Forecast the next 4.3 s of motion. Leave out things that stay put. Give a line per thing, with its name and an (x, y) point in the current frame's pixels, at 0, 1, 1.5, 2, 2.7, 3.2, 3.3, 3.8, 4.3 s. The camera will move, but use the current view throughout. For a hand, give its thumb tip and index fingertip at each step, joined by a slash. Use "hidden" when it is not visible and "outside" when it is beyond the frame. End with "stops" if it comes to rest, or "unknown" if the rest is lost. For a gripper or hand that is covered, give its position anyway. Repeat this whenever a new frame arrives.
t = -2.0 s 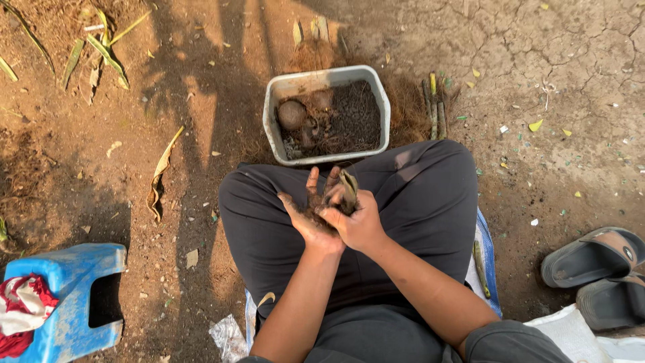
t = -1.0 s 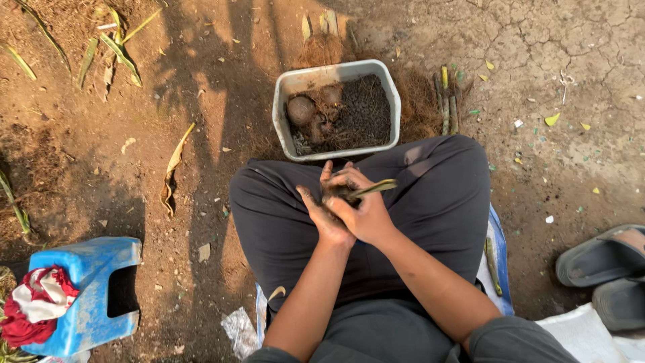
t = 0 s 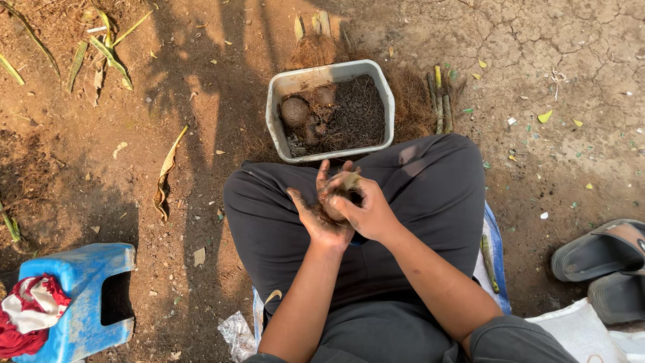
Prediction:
right hand: (333, 202)/(329, 193) (334, 198)/(320, 200) (326, 210)/(326, 180) (334, 201)/(332, 193) (331, 206)/(334, 197) (333, 209)/(329, 187) (330, 213)/(325, 188) (324, 210)/(333, 198) (331, 205)/(333, 186)

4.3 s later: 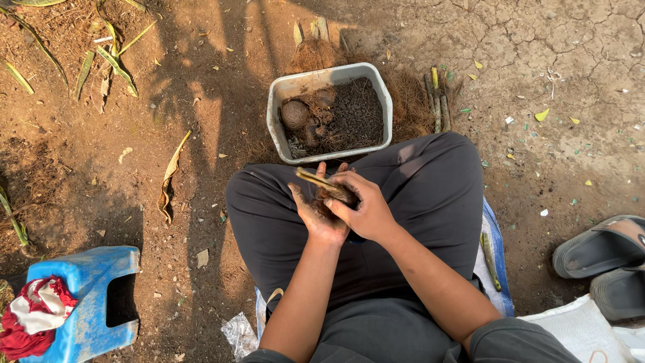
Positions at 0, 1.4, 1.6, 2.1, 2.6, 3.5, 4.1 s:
soil ball with snake plant cutting: (333, 199) (353, 203) (369, 200) (391, 208) (383, 211) (385, 206) (370, 201)
left hand: (289, 187)/(324, 163) (317, 185)/(352, 167) (337, 185)/(373, 171) (359, 187)/(398, 176) (343, 186)/(388, 172) (339, 184)/(382, 170) (319, 184)/(356, 159)
right hand: (330, 203)/(332, 185) (352, 195)/(356, 196) (371, 195)/(375, 194) (393, 202)/(394, 202) (384, 212)/(389, 199) (387, 204)/(386, 194) (371, 191)/(366, 185)

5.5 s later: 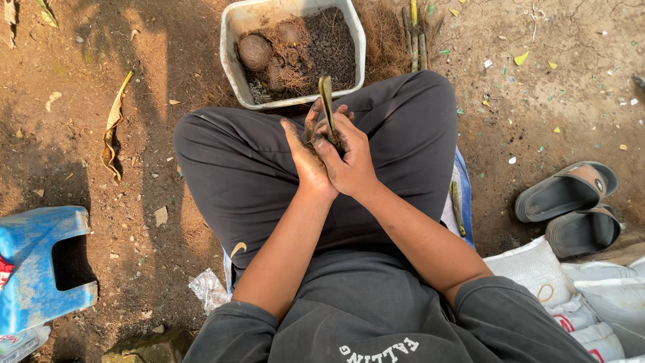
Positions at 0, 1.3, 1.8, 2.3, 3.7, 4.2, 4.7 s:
soil ball with snake plant cutting: (326, 138) (319, 133) (330, 135) (321, 139) (264, 93) stops
clump of dark soil: hidden hidden hidden hidden hidden (307, 78) (311, 50)
left hand: (280, 123)/(323, 98) (263, 118)/(306, 91) (278, 128)/(313, 106) (289, 120)/(316, 105) (258, 73)/(266, 82) (253, 70)/(265, 77) (258, 70)/(265, 78)
right hand: (321, 144)/(320, 136) (308, 138)/(308, 109) (325, 123)/(324, 123) (319, 142)/(312, 122) (306, 91)/(286, 80) (304, 88)/(300, 78) (309, 47)/(309, 46)

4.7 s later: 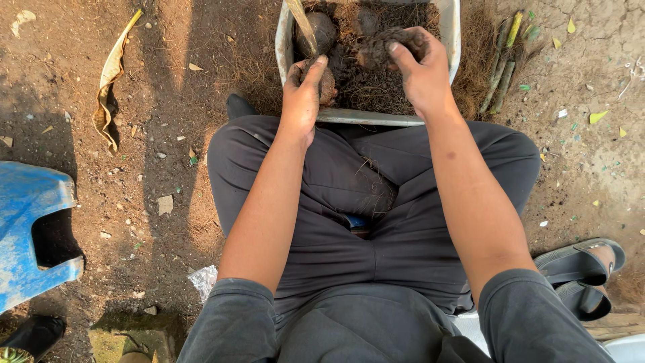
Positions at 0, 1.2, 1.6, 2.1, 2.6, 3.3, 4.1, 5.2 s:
soil ball with snake plant cutting: (319, 82) (337, 84) (330, 80) (335, 90) (330, 85) (340, 82) stops
clump of dark soil: (391, 49) (373, 75) (416, 64) (380, 73) hidden hidden hidden hidden
left hand: (320, 59)/(320, 61) (352, 91)/(346, 77) (348, 85)/(339, 71) (312, 52)/(344, 67) (333, 60)/(339, 65) (338, 61)/(344, 62) (334, 55)/(349, 61) (338, 64)/(345, 61)
right hand: (390, 46)/(389, 42) (363, 84)/(372, 69) (403, 69)/(412, 52) (372, 84)/(378, 68) (356, 117)/(341, 90) (347, 105)/(351, 90) (348, 106)/(362, 67) (341, 108)/(361, 69)

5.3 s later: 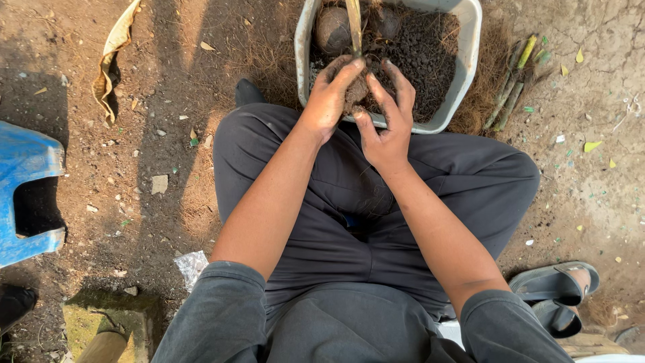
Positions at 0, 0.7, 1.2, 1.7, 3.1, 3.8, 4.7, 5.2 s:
soil ball with snake plant cutting: (361, 87) (364, 83) (357, 81) (363, 89) (416, 117) (408, 125) (412, 102) (404, 96)
left hand: (357, 62)/(363, 61) (375, 82)/(363, 60) (368, 96)/(356, 65) (367, 89)/(367, 72) (424, 133)/(419, 109) (429, 154)/(417, 120) (416, 114)/(402, 67) (420, 113)/(403, 62)
right hand: (354, 110)/(368, 79) (368, 100)/(399, 61) (397, 86)/(408, 57) (373, 98)/(386, 67) (448, 102)/(418, 92) (439, 95)/(407, 98) (447, 75)/(417, 69) (425, 69)/(404, 72)

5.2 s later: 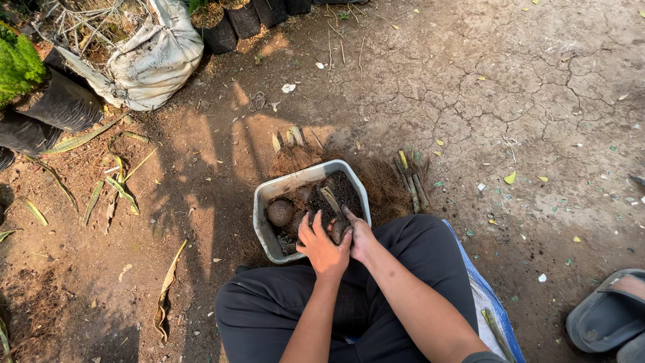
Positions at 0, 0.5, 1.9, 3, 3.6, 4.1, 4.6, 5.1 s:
left hand: (350, 232)/(318, 212) (346, 232)/(313, 213) (326, 228)/(304, 215) (343, 234)/(325, 215) (330, 231)/(304, 216) (341, 227)/(314, 212) (310, 231)/(294, 217) (322, 226)/(305, 213)

